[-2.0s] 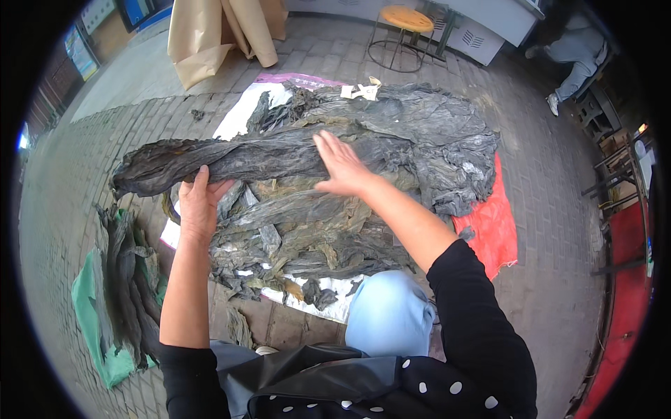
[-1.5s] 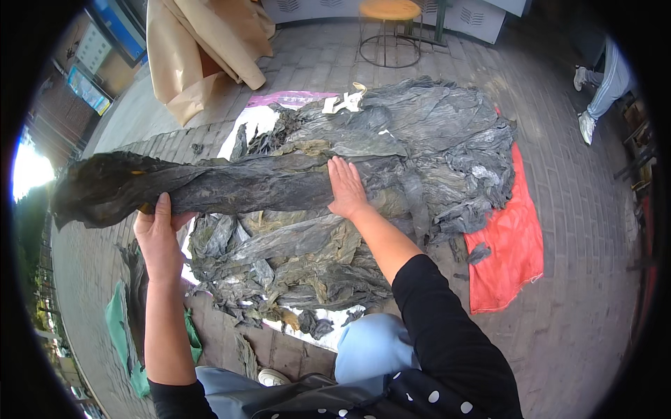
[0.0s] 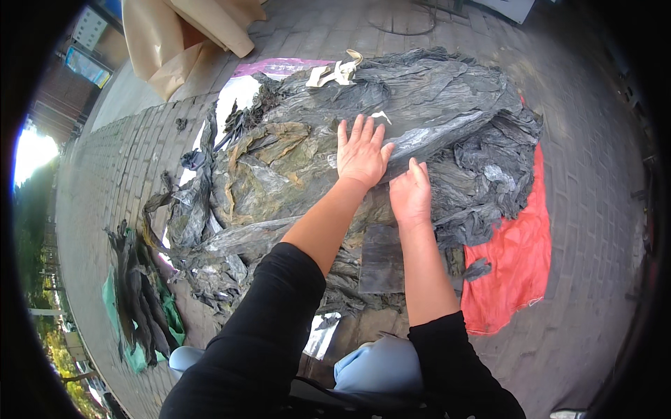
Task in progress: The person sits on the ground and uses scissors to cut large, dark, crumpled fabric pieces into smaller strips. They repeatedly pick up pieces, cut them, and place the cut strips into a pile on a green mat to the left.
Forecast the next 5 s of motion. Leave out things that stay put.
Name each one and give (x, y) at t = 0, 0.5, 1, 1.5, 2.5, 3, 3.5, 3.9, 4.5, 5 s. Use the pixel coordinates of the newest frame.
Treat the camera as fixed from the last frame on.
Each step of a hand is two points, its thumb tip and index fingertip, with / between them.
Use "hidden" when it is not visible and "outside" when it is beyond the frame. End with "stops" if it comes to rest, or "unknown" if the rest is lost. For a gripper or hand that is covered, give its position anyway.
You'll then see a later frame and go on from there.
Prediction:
black-handled scissors: hidden hidden (408, 355) (415, 344) (350, 221) (340, 214) (330, 226) (334, 225) (332, 219) (328, 226)
long dark gray wrinkled strip: (425, 141) (399, 115) (283, 189) (270, 199) (227, 212) (218, 231) (198, 247) (195, 248) (196, 252) (196, 260)
left hand: (391, 145)/(380, 124) (350, 158)/(317, 96) (238, 198)/(251, 194) (264, 187)/(272, 181) (253, 188)/(255, 179) (261, 199)/(265, 190) (250, 199)/(253, 189) (253, 203)/(258, 194) (255, 210)/(260, 202) (256, 219)/(260, 209)
right hand: (413, 160)/(411, 152) (373, 125)/(389, 97) (420, 299)/(421, 288) (421, 358)/(422, 341) (343, 190)/(352, 209) (334, 169)/(351, 195) (364, 169)/(343, 205) (362, 176)/(345, 209) (333, 179)/(348, 201) (325, 166)/(343, 203)

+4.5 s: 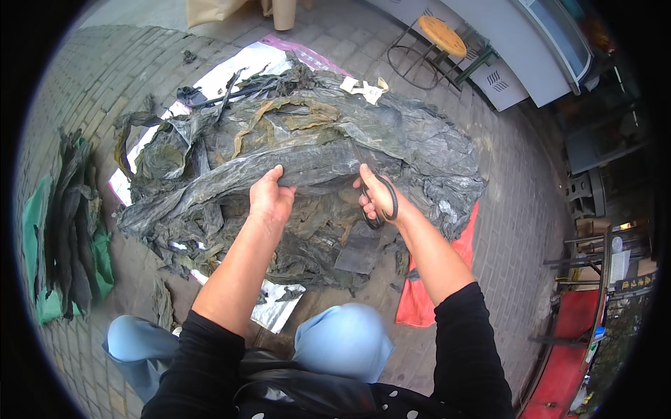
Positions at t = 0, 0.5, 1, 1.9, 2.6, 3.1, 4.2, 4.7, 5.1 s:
black-handled scissors: (372, 191) (371, 194) (373, 202) (374, 203) (360, 200) (398, 275) hidden (396, 280) (403, 316)
long dark gray wrinkled strip: (252, 175) (249, 183) (250, 188) (290, 212) (290, 212) (209, 233) hidden (36, 216) (47, 230)
left hand: (278, 165)/(279, 160) (276, 173)/(277, 166) (270, 179)/(271, 173) (314, 162)/(309, 146) (307, 185)/(305, 168) (236, 242)/(241, 192) (35, 193)/(33, 188) (73, 230)/(59, 221) (74, 206)/(64, 192)
right hand: (363, 166)/(357, 187) (367, 154)/(352, 187) (356, 194)/(365, 200) (367, 188)/(357, 198) (341, 186)/(350, 193) (392, 275)/(400, 271) (375, 263)/(384, 257) (405, 303)/(416, 294) (397, 317)/(415, 297)

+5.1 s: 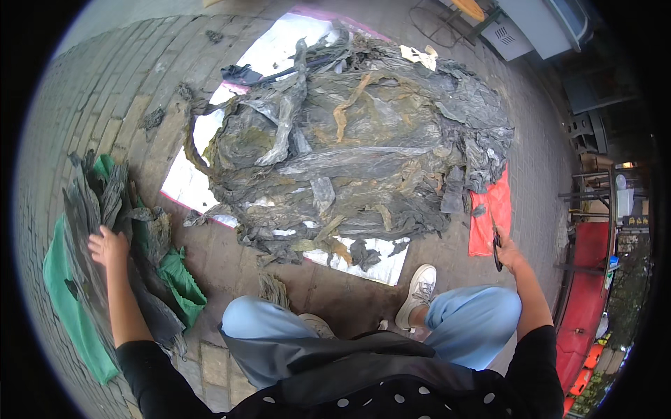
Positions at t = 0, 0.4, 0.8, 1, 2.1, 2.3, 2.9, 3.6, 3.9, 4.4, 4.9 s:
black-handled scissors: (496, 243) (490, 261) (482, 255) (476, 247) (476, 189) (487, 185) (492, 177) (454, 183) (473, 182) (450, 199) (459, 160)
long dark olive-gray strip: (346, 159) (346, 159) (345, 134) (339, 92) (318, 135) (327, 105) (425, 5) (287, 111) (294, 147) (303, 151) (360, 90)
left hand: (119, 236)/(99, 226) (334, 152)/(331, 131) (337, 142)/(337, 131) (355, 79)/(358, 70) (359, 177)/(364, 170) (339, 141)/(343, 137) unknown
right hand: (486, 246)/(493, 229) (479, 271)/(482, 264) (473, 265)/(475, 249) (468, 252)/(467, 237) (475, 184)/(465, 181) (487, 178)/(476, 178) (506, 161)/(484, 167) (466, 184)/(437, 180) (479, 173)/(460, 175) (450, 201)/(436, 197) (465, 169)/(436, 154)

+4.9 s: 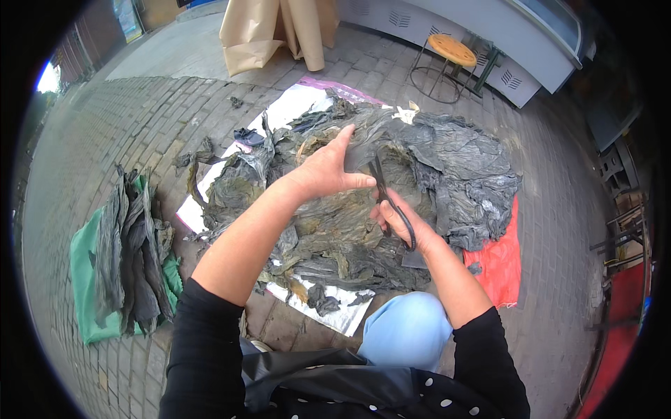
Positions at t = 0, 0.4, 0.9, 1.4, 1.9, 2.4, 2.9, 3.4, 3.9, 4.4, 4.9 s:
black-handled scissors: (388, 199) (380, 233) (275, 146) (268, 165) (236, 166) (253, 149) (258, 142) (224, 149) (237, 167) (276, 182) (292, 183)
long dark olive-gray strip: (351, 152) (283, 83) (264, 83) (257, 96) (232, 107) (241, 92) (252, 82) (217, 109) (224, 127) (239, 163) (229, 164)
left hand: (366, 180)/(348, 128) (265, 93)/(275, 101) (242, 113)/(240, 84) (227, 136)/(231, 94) (205, 151)/(210, 112) (241, 133)/(226, 89) (215, 114)/(230, 79) (192, 148)/(193, 126) (200, 162)/(204, 124) (218, 180)/(232, 144) (211, 169)/(227, 130)
right hand: (382, 203)/(372, 196) (365, 235)/(362, 224) (288, 134)/(265, 133) (277, 146)/(264, 155) (252, 136)/(238, 162) (258, 121)/(258, 140) (288, 111)/(258, 136) (220, 131)/(226, 146) (233, 163)/(249, 167) (278, 183)/(293, 179) (292, 182)/(304, 180)

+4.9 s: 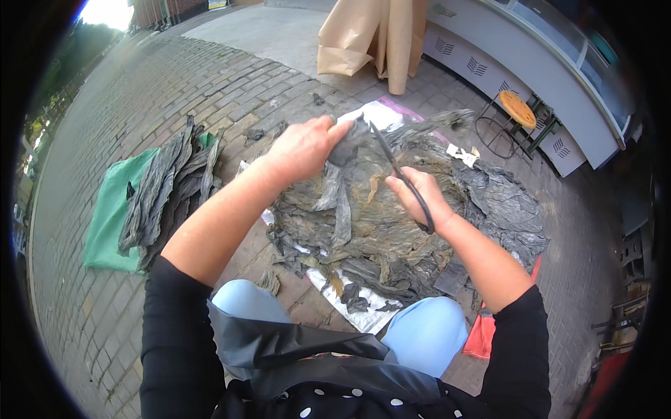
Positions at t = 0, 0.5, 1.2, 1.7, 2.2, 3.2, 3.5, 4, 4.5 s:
black-handled scissors: (404, 180) (408, 252) (339, 304) (341, 314) (341, 314) (341, 314) (341, 314) (326, 310) (337, 300)
long dark olive-gray strip: (341, 149) (157, 189) (208, 286) (213, 293) (205, 284) (232, 236) (255, 242) (252, 246) (235, 265)
left hand: (322, 147)/(349, 120) (76, 155)/(77, 141) (250, 258)/(233, 238) (251, 266)/(259, 250) (253, 262)/(255, 251) (237, 230)/(242, 230) (259, 242)/(262, 243) (253, 247)/(253, 252) (239, 260)/(242, 262)
right hand: (390, 181)/(395, 183) (396, 252)/(396, 236) (350, 304)/(352, 286) (273, 240)/(284, 238) (262, 250)/(277, 255) (325, 240)/(329, 253) (363, 324)/(357, 307) (329, 330)/(350, 303) (348, 322)/(355, 303)

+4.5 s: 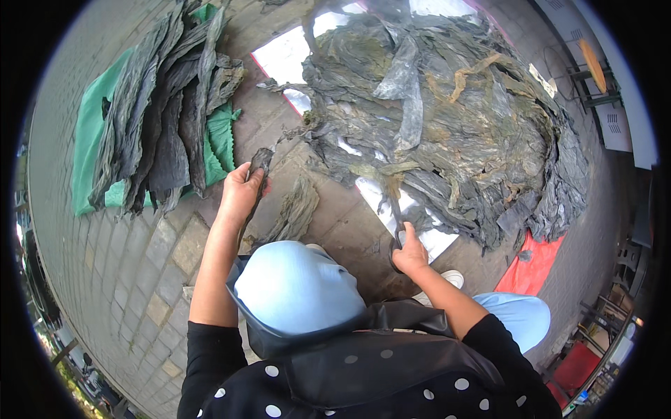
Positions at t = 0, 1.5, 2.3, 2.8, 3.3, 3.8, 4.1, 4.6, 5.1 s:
black-handled scissors: (396, 225) (303, 214) (400, 263) stops
long dark olive-gray strip: (256, 178) (277, 212) hidden (130, 71) (136, 155) stops
short olive-green scrap: (297, 209) (297, 209) (297, 209) (297, 209) (297, 209) (298, 206) (251, 248) (176, 133) (178, 136)
left hand: (261, 169)/(265, 172) (273, 216)/(278, 215) unknown
right hand: (398, 247)/(408, 223) (301, 224)/(305, 220) (335, 211)/(331, 195) (386, 228)/(384, 222) (348, 218)/(347, 212) (388, 227)/(387, 221) (369, 224)/(368, 217) (317, 214)/(314, 192) (358, 262)/(353, 256)

